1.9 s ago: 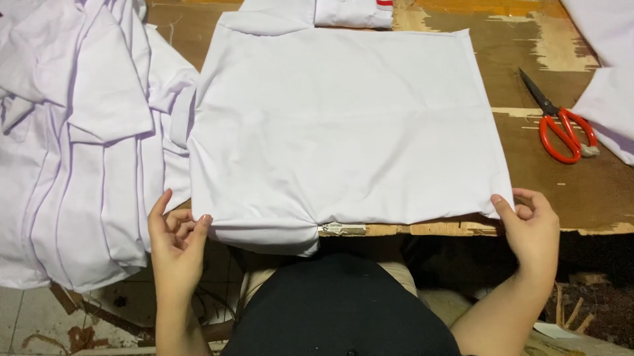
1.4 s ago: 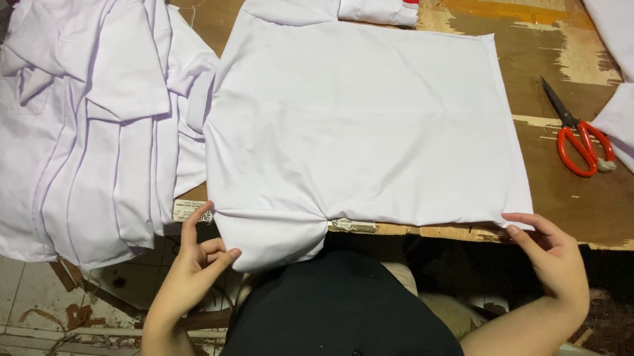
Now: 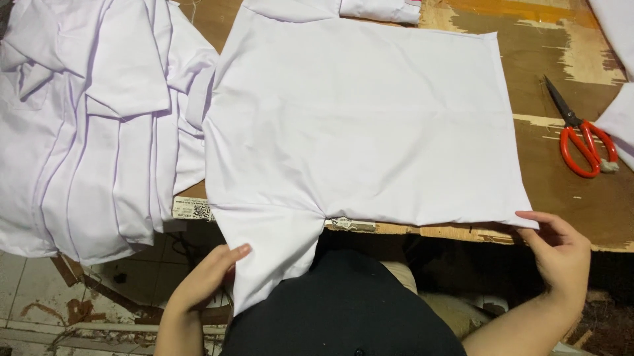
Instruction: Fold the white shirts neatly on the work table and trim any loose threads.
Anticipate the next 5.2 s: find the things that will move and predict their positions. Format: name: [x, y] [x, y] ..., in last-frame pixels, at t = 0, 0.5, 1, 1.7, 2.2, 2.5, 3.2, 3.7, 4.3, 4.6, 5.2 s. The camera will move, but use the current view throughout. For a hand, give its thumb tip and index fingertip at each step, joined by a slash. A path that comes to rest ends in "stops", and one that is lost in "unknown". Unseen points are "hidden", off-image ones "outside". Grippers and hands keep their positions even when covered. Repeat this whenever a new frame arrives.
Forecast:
white shirt with badge: [357, 124] [361, 107] [368, 81] [375, 81] [370, 87] [371, 88] [371, 96] stops
left hand: [250, 247]/[251, 268] [223, 136]/[223, 140] [228, 16]/[254, 41] [226, 110]/[225, 116] [233, 131]/[223, 127] [228, 132]/[222, 136] [225, 135]/[219, 127] [223, 142]/[222, 138] [218, 143]/[217, 145] [214, 146]/[213, 149] [218, 138]/[216, 142]
right hand: [522, 228]/[521, 215] [553, 167]/[557, 160] [515, 98]/[515, 102] [538, 141]/[541, 143] [527, 145]/[527, 147] [526, 148]/[533, 156] [521, 161]/[535, 162] [524, 164]/[534, 164] [522, 159]/[530, 162] [528, 160]/[532, 164] [531, 165]/[534, 170]

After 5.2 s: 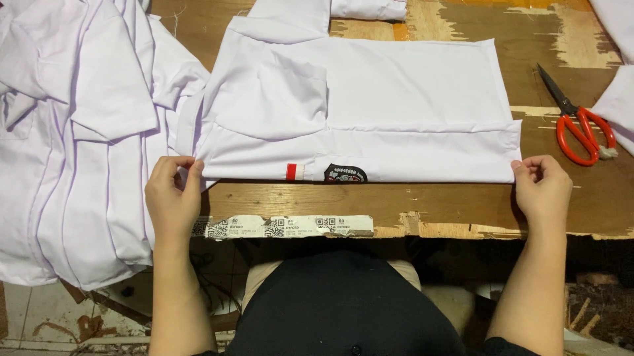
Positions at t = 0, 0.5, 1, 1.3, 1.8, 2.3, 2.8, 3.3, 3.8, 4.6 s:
white shirt with badge: [351, 112] [353, 114] [352, 107] [355, 108] [352, 108] [345, 109] [343, 106] [349, 109] [349, 120] [348, 139]
left hand: [197, 164]/[196, 168] [202, 165]/[200, 167] [207, 158]/[201, 154] [208, 159]/[199, 163] [208, 154]/[198, 155] [219, 126]/[209, 125] [277, 127]/[264, 104] [285, 149]/[272, 109] [200, 175]/[182, 169] [189, 201]/[163, 187]
right hand: [518, 164]/[521, 169] [519, 169]/[523, 172] [351, 99]/[366, 79] [319, 78]/[324, 67] [305, 60]/[317, 57] [267, 39]/[274, 48] [303, 50]/[322, 61] [343, 80]/[343, 67] [512, 183]/[516, 191] [524, 193]/[542, 189]

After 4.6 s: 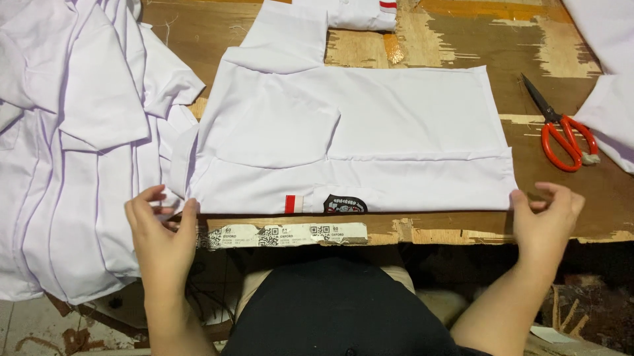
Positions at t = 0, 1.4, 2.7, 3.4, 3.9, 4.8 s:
left hand: [190, 204]/[163, 189] [286, 177]/[261, 139] [257, 157]/[263, 156] [227, 120]/[216, 119] [250, 143]/[246, 130] [286, 159]/[281, 133]
right hand: [519, 192]/[536, 187] [459, 165]/[491, 136] [300, 107]/[309, 89] [292, 189]/[289, 181] [317, 147]/[325, 159] [299, 176]/[292, 141]

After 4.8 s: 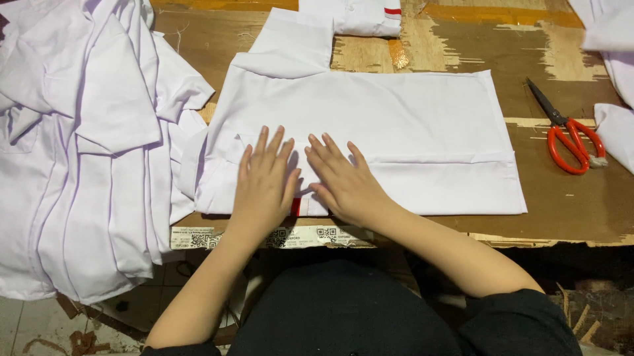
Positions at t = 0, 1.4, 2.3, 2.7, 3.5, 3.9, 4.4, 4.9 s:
white shirt with badge: [352, 144] [347, 149] [351, 157] [346, 178] [344, 177] [342, 178] [342, 174] [344, 167]
left hand: [299, 167]/[293, 142] [251, 64]/[232, 59] [218, 84]/[219, 84] [231, 203]/[230, 204] [216, 249]/[236, 242] [221, 164]/[205, 142] [196, 119]/[181, 114] [208, 113]/[196, 92]
right hand: [311, 184]/[304, 150] [473, 95]/[485, 79] [525, 113]/[526, 110] [503, 183]/[495, 173] [502, 175]/[503, 176] [499, 173]/[512, 168] [512, 153]/[520, 150] [497, 130]/[508, 127]

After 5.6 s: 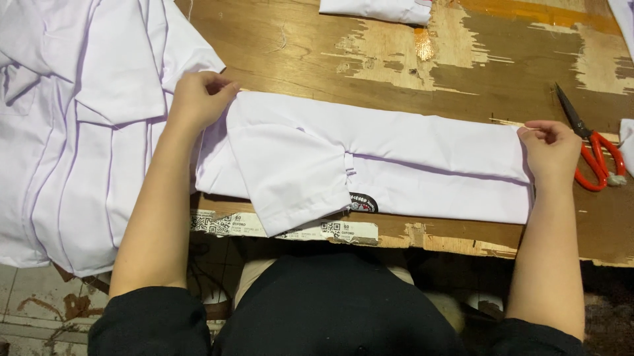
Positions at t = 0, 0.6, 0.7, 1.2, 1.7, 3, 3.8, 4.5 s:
left hand: [236, 86]/[235, 90] [226, 91]/[227, 87] [227, 91]/[229, 88] [236, 79]/[225, 99] [240, 90]/[226, 83] [330, 150]/[317, 123] [289, 117]/[264, 98] [243, 84]/[230, 102]
right hand: [522, 131]/[524, 126] [533, 126]/[532, 133] [528, 126]/[528, 137] [529, 123]/[532, 135] [528, 122]/[548, 124] [494, 66]/[548, 31] [512, 120]/[553, 90] [520, 130]/[528, 130]

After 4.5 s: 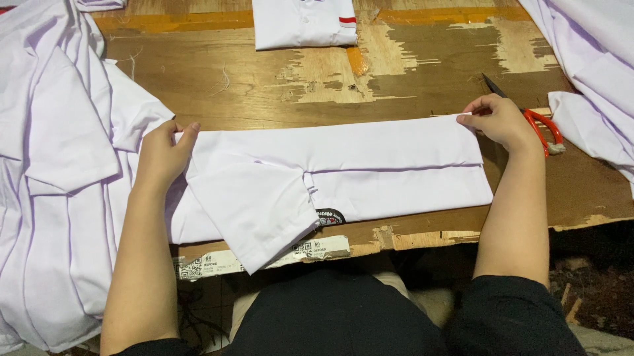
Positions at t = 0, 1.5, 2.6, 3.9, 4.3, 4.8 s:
left hand: [195, 125]/[186, 144] [237, 240]/[249, 211] [217, 174]/[219, 190] [279, 174]/[273, 150] [297, 198]/[304, 173] [299, 193]/[308, 175]
right hand: [458, 118]/[466, 117] [323, 196]/[283, 188] [299, 157]/[307, 161] [307, 167]/[305, 147] [310, 193]/[308, 187] [308, 183]/[307, 181]

